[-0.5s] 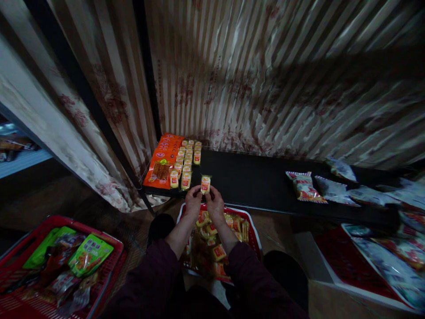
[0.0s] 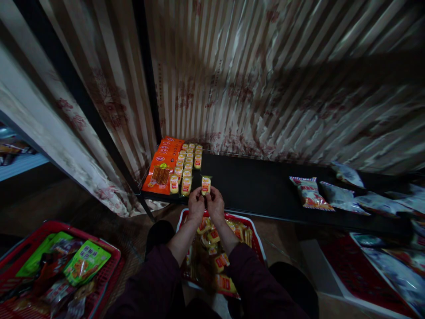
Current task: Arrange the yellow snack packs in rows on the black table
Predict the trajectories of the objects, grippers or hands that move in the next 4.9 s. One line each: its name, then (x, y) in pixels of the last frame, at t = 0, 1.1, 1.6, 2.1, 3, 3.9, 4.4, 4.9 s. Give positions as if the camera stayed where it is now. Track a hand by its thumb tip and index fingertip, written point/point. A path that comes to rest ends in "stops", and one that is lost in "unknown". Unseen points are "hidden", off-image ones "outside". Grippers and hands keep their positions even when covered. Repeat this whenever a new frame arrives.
yellow snack pack with red label: (206, 185) (203, 174) (201, 169) (199, 168) stops
left hand: (201, 197)/(202, 188) (202, 182)/(202, 176) (202, 177)/(200, 172) (201, 176)/(199, 170) (203, 178)/(201, 172) (203, 177)/(200, 172) (203, 178)/(203, 174) (206, 192)/(208, 187)
right hand: (208, 193)/(208, 187) (204, 183)/(205, 178) (203, 177)/(203, 173) unknown

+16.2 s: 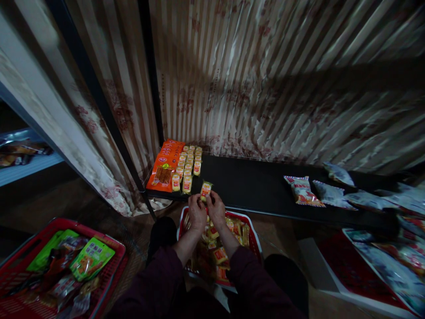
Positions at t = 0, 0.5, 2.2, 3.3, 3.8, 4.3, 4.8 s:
yellow snack pack with red label: (206, 190) (205, 181) (198, 173) stops
left hand: (199, 202)/(202, 197) (200, 198)/(202, 187) (201, 184)/(200, 177) (206, 182)/(204, 178) unknown
right hand: (208, 195)/(208, 191) (207, 186)/(207, 182) (201, 177)/(201, 175) (200, 177)/(201, 175) (200, 177)/(201, 175) (200, 177)/(201, 175) (203, 187)/(201, 185)

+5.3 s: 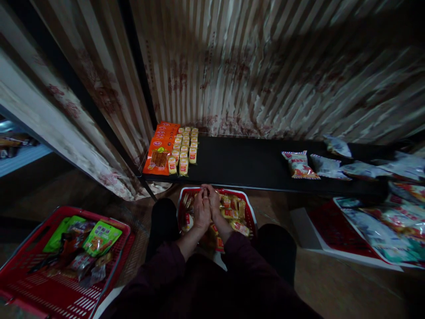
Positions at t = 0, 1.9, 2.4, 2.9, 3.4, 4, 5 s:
yellow snack pack with red label: hidden hidden (212, 204) (211, 196) (210, 195) (208, 193) (205, 195)
right hand: (204, 191)/(200, 189) (214, 210)/(211, 204) (215, 208)/(216, 200) (213, 202)/(215, 193) (213, 201)/(214, 192) (212, 199)/(211, 193) (210, 201)/(209, 195)

